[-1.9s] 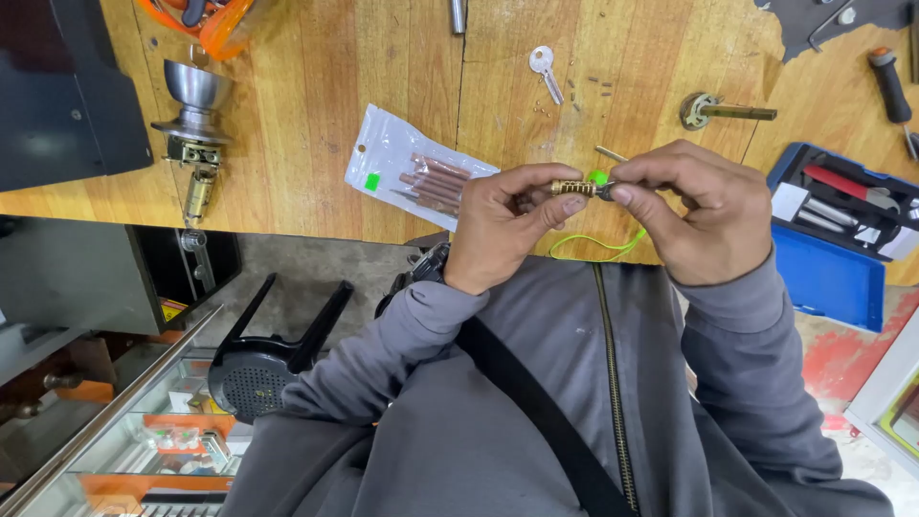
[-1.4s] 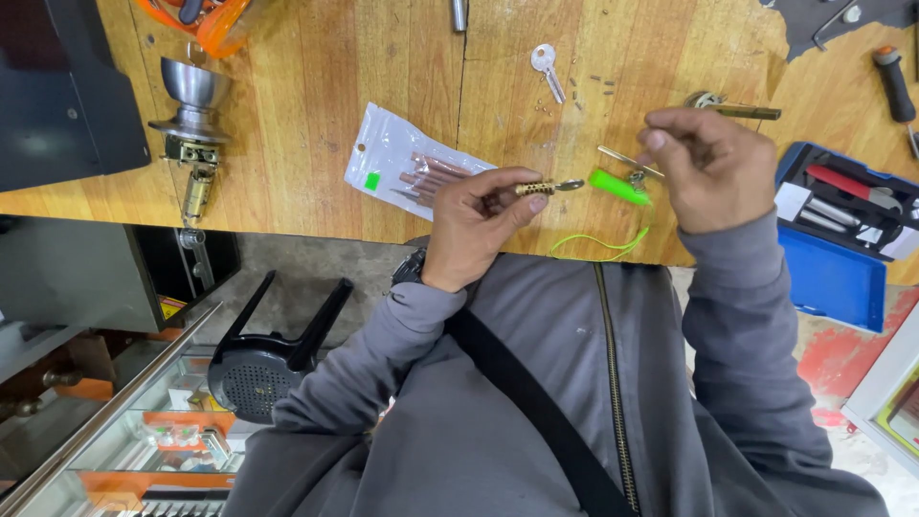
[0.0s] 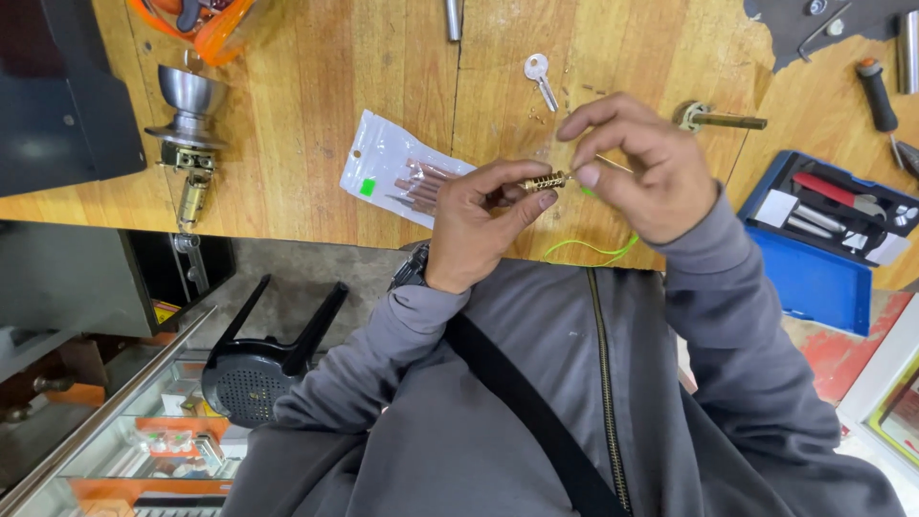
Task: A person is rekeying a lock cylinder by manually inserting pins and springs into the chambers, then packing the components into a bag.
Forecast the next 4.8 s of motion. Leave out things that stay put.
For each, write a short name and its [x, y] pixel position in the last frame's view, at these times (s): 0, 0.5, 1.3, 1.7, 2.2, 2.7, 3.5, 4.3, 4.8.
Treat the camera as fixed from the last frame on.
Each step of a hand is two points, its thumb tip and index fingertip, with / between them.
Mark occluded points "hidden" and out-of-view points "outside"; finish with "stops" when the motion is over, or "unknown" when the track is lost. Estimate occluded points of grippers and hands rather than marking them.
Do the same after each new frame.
brass lock plug with inserted key: [546, 182] [549, 190] [560, 188] [557, 188] [543, 196] [513, 198] [502, 200] [511, 177] [524, 194]
left hand: [554, 197]/[550, 172] [562, 203]/[555, 170] [561, 203]/[555, 170] [557, 202]/[554, 171] [540, 208]/[536, 180] [515, 211]/[509, 189] [506, 212]/[501, 191] [515, 192]/[509, 168] [545, 201]/[541, 181]
right hand: [578, 164]/[574, 166] [572, 184]/[564, 181] [586, 191]/[587, 172] [576, 188]/[582, 179] [599, 171]/[591, 160] [589, 103]/[588, 96] [594, 92]/[591, 83] [570, 71]/[572, 76] [541, 189]/[543, 181]

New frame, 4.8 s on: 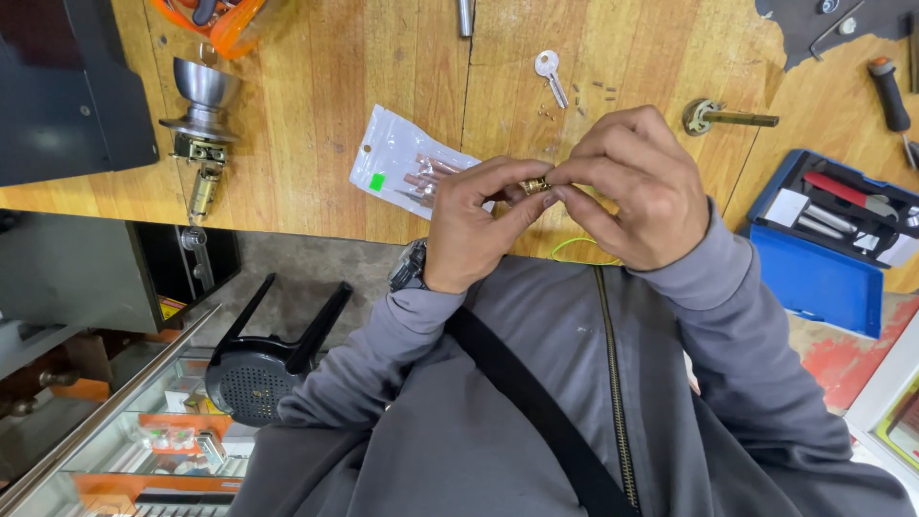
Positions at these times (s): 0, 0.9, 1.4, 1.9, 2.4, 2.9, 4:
brass lock plug with inserted key: [536, 185] [546, 195] [582, 198] [530, 213] [523, 196] [533, 191] [562, 200]
left hand: [556, 193]/[553, 173] [564, 207]/[562, 183] [584, 214]/[585, 189] [529, 223]/[524, 195] [522, 208]/[515, 180] [535, 204]/[528, 175] [561, 216]/[559, 185]
right hand: [553, 180]/[555, 172] [566, 192]/[560, 179] [618, 199]/[621, 186] [661, 194]/[661, 183] [611, 127]/[618, 116] [605, 126]/[612, 124] [639, 167]/[634, 167]

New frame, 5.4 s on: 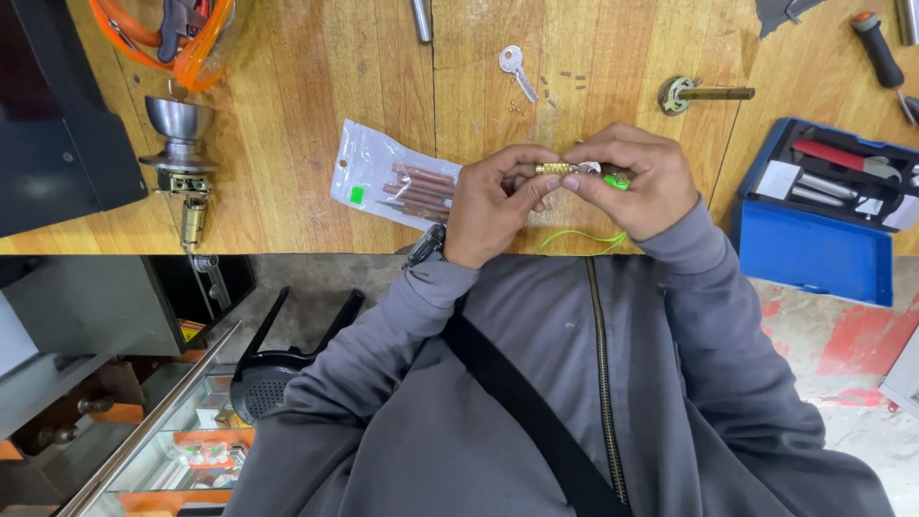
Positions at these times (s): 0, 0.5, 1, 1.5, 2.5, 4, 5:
brass lock plug with inserted key: [560, 168] [554, 189] [548, 232] [519, 216] [571, 206] [581, 209] [593, 220]
left hand: [558, 178]/[557, 154] [557, 198]/[553, 175] [548, 237]/[556, 221] [518, 220]/[517, 200] [574, 217]/[567, 186] [587, 225]/[574, 190] [596, 238]/[586, 210]
right hand: [562, 176]/[563, 154] [563, 189]/[561, 173] [557, 240]/[555, 224] [547, 167]/[552, 165] [609, 187]/[592, 183] [625, 171]/[608, 170] [644, 193]/[642, 186]

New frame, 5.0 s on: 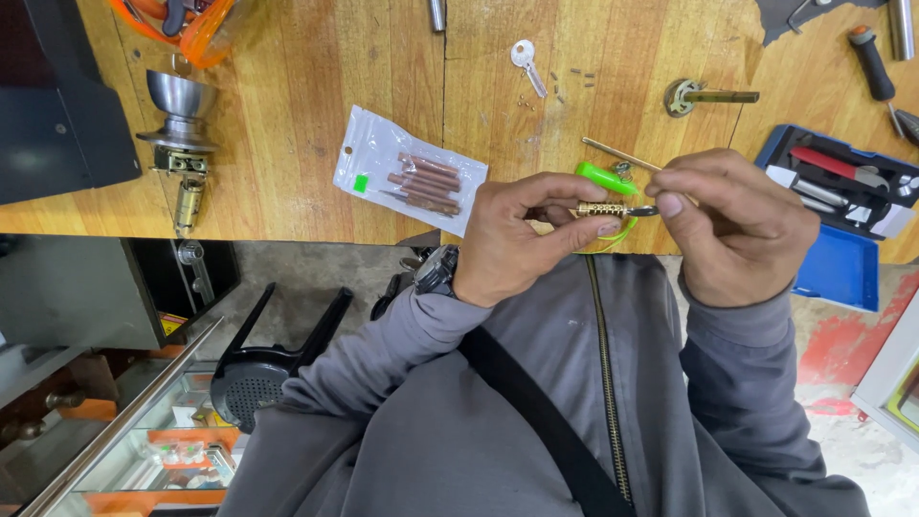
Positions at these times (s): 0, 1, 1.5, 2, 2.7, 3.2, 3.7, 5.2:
brass lock plug with inserted key: [609, 210] [605, 211] [605, 211] [602, 215] [596, 215] [620, 219] [622, 224] [598, 143]
left hand: [611, 227]/[602, 200] [619, 228]/[611, 199] [617, 229]/[610, 200] [616, 232]/[612, 199] [615, 229]/[606, 202] [630, 241]/[622, 206] [630, 248]/[623, 213] [598, 144]/[594, 138]
right hand: [659, 185]/[657, 178] [637, 210]/[625, 194] [654, 193]/[646, 182] [637, 212]/[653, 177] [634, 208]/[645, 173] [650, 219]/[665, 208] [652, 219]/[665, 207] [607, 145]/[602, 141]

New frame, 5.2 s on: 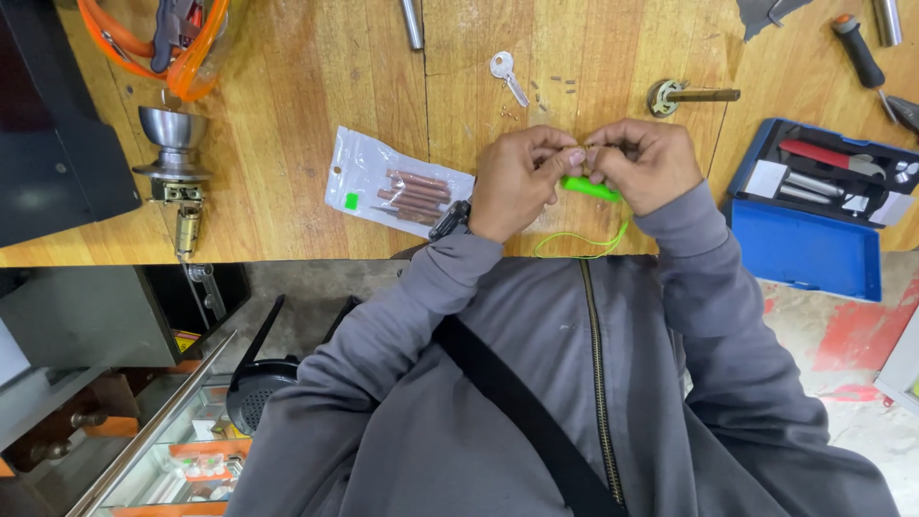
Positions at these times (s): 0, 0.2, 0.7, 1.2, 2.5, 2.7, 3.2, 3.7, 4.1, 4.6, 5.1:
brass lock plug with inserted key: [582, 149] [589, 171] [572, 186] [612, 141] [562, 176] [550, 173] [533, 169] [538, 166] [528, 161] [529, 161] [546, 165]
brass spindle with round base: [685, 96] [685, 96] [685, 96] [685, 96] [685, 96] [703, 90] [716, 98] [733, 108] stops
left hand: [580, 151]/[577, 144] [581, 180]/[581, 159] [572, 197]/[566, 169] [570, 181]/[562, 151] [552, 185]/[553, 157] [541, 187]/[539, 158] [526, 186]/[521, 157] [531, 183]/[528, 152] [522, 177]/[515, 145] [522, 178]/[515, 146] [541, 183]/[534, 152]
right hand: [591, 150]/[586, 146] [583, 175]/[590, 161] [576, 194]/[575, 179] [607, 146]/[611, 134] [602, 188]/[616, 137] [668, 92]/[667, 88] [644, 76]/[641, 80] [598, 105]/[601, 98] [574, 98]/[572, 90] [564, 93]/[569, 95] [579, 157]/[585, 157]

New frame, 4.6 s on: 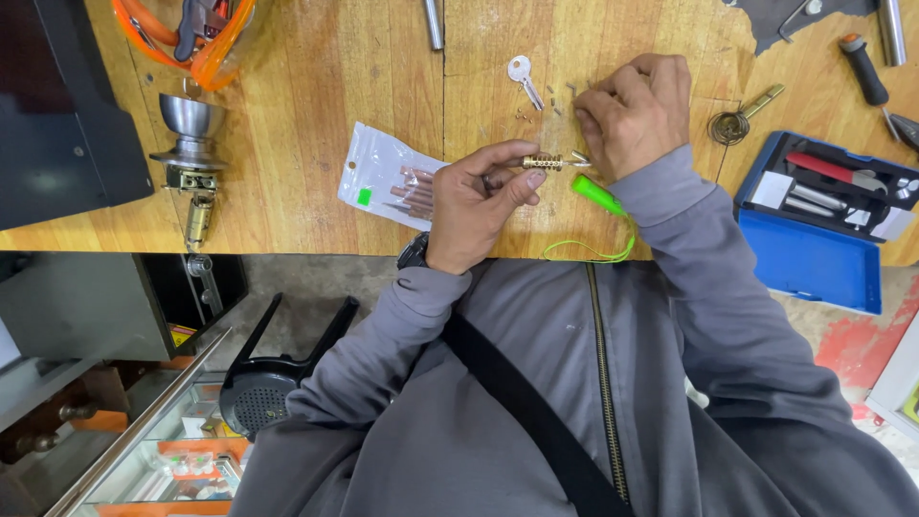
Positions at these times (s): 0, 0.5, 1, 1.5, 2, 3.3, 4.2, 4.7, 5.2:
brass lock plug with inserted key: [547, 162] [563, 167] [568, 172] [566, 171] [571, 175] [567, 171] [560, 172] [556, 172] [563, 177]
left hand: [540, 179]/[534, 148] [558, 184]/[552, 154] [563, 186]/[557, 156] [565, 186]/[559, 156] [575, 187]/[567, 157] [563, 187]/[556, 156] [553, 188]/[548, 158] [549, 187]/[544, 158] [570, 189]/[562, 159]
right hand: [580, 99]/[585, 101] [596, 160]/[602, 160] [586, 171]/[586, 167] [590, 171]/[588, 166] [585, 177]/[594, 168] [691, 124]/[692, 117] [631, 109]/[634, 101] [602, 106]/[603, 107] [578, 179]/[573, 172]

